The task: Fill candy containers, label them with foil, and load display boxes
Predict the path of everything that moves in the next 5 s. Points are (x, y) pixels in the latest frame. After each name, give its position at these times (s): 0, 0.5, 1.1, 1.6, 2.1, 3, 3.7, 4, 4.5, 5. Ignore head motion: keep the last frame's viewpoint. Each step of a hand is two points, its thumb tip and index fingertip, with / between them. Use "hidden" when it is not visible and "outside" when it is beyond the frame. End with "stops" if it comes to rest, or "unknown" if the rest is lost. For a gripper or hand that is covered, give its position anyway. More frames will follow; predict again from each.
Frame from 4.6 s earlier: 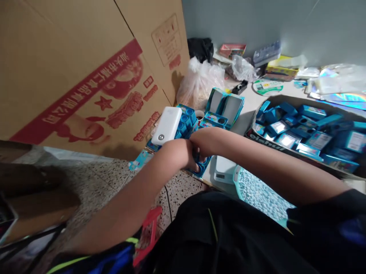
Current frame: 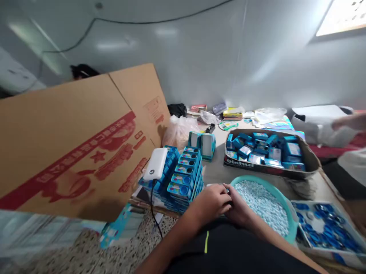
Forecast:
handful of small shiny blue caps: (228, 193) (237, 200) (243, 196) (235, 188) (230, 197) (229, 203) (227, 194) (231, 193) (234, 198) (231, 202)
left hand: (229, 207)/(227, 203) (202, 154)/(201, 156) (199, 151)/(197, 153) (207, 155)/(207, 146) (226, 197)/(228, 194) (196, 176)/(194, 171) (226, 192)/(225, 182) (238, 198)/(237, 190) (232, 199)/(238, 198) (229, 211)/(230, 207)
right hand: (219, 185)/(220, 192) (232, 190)/(236, 196) (240, 188)/(242, 194) (232, 177)/(233, 186) (230, 186)/(225, 197) (222, 189)/(226, 198) (225, 179)/(225, 190) (227, 179)/(227, 191) (229, 181)/(232, 194) (226, 181)/(227, 199)

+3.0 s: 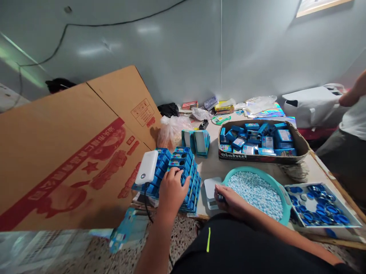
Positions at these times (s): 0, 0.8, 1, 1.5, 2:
handful of small shiny blue caps: (220, 198) (219, 189) (222, 187) (226, 192) (223, 196)
left hand: (187, 175)/(184, 171) (214, 187)/(214, 178) (228, 191)/(227, 184) (223, 193)/(229, 192) (222, 205)/(222, 201)
right hand: (212, 185)/(218, 193) (217, 174)/(217, 186) (219, 174)/(219, 186) (221, 176)/(224, 188) (218, 177)/(220, 194)

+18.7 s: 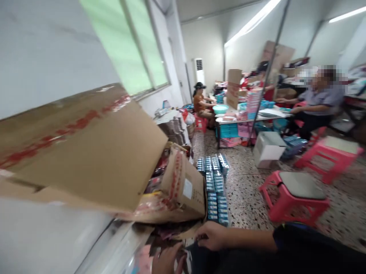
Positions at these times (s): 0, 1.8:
left hand: (185, 240)/(188, 233) (305, 165)/(313, 163)
right hand: (201, 243)/(194, 243) (312, 167)/(309, 169)

